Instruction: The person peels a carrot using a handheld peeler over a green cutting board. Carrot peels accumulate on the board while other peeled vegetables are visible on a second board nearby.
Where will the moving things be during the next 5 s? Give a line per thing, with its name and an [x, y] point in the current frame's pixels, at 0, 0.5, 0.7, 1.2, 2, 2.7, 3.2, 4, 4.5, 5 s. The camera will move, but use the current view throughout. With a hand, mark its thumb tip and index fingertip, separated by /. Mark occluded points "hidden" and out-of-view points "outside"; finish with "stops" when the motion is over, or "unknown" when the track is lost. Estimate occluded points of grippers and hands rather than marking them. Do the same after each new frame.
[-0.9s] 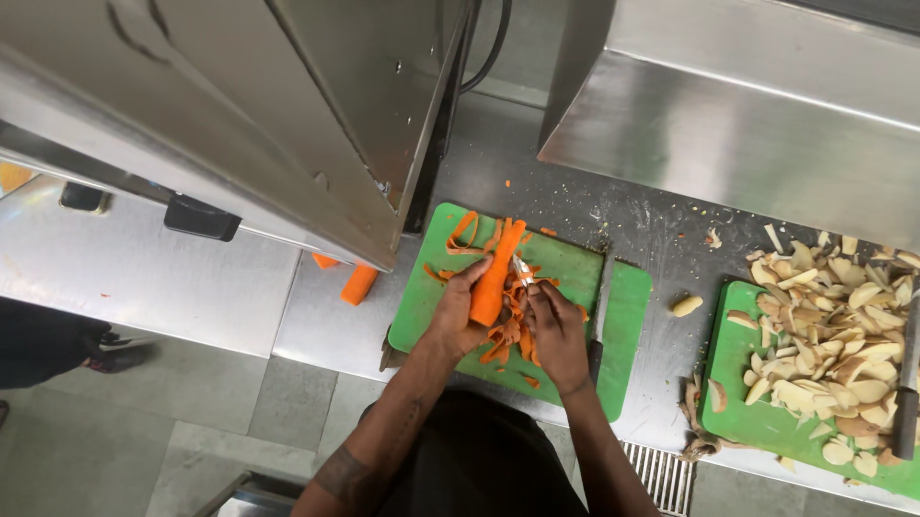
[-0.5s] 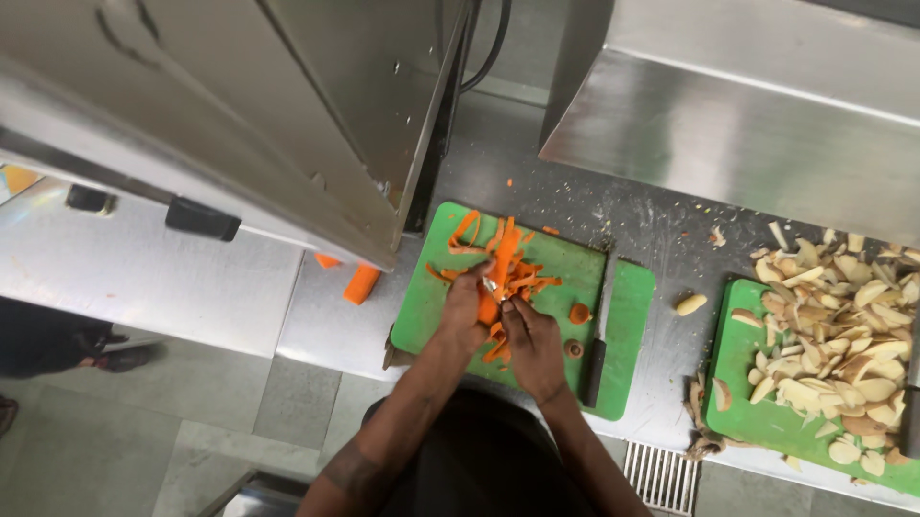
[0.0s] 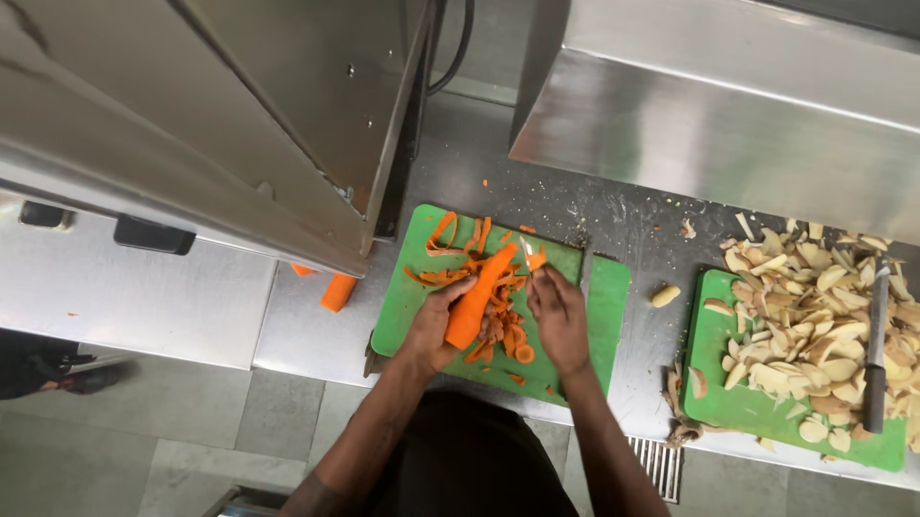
large carrot: [479, 297] [479, 311] [444, 280] [383, 260] stops
metal peeler with black handle: [535, 267] [493, 302] [496, 311] [519, 308] [518, 332] [524, 360] [525, 361] [621, 355] stops
left hand: [468, 277]/[486, 284] [469, 285]/[490, 287] [432, 270]/[440, 259] [381, 270]/[370, 244] [513, 337]/[512, 313] [522, 358]/[520, 345] [521, 343]/[522, 335] [474, 244]/[464, 216] [472, 248]/[467, 223] [474, 285]/[473, 245]
right hand: [539, 271]/[530, 294] [500, 303]/[490, 322] [502, 330]/[507, 324] [516, 309]/[535, 336] [525, 352]/[523, 339] [531, 370]/[525, 384] [535, 381]/[528, 370] [545, 317]/[561, 301] [530, 222]/[534, 221] [521, 285]/[514, 268]

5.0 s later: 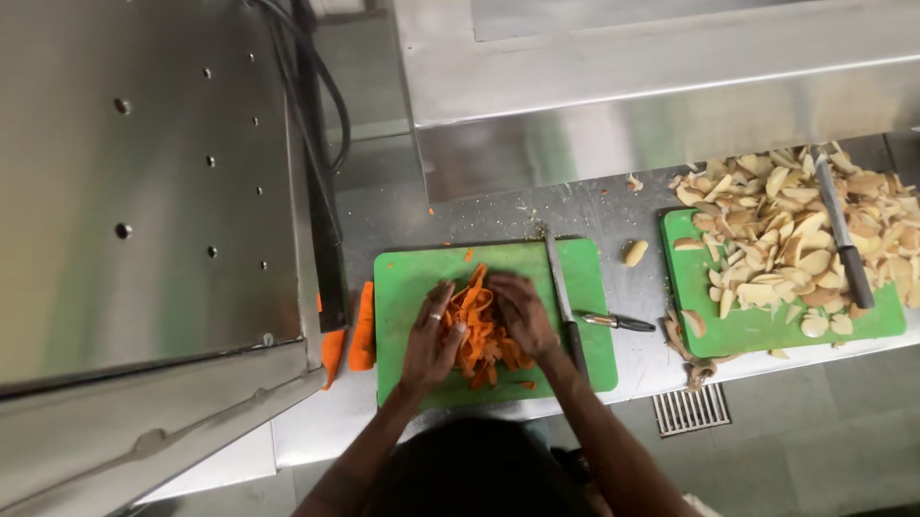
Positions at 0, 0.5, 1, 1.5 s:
pile of carrot peels: [480, 330] [487, 343] [472, 310] [478, 301]
left hand: [455, 321]/[441, 283] [490, 320]/[496, 288] [463, 319]/[450, 280] [466, 321]/[442, 288]
right hand: [500, 300]/[487, 287] [506, 330]/[527, 299] [451, 351]/[503, 290] [499, 336]/[532, 309]

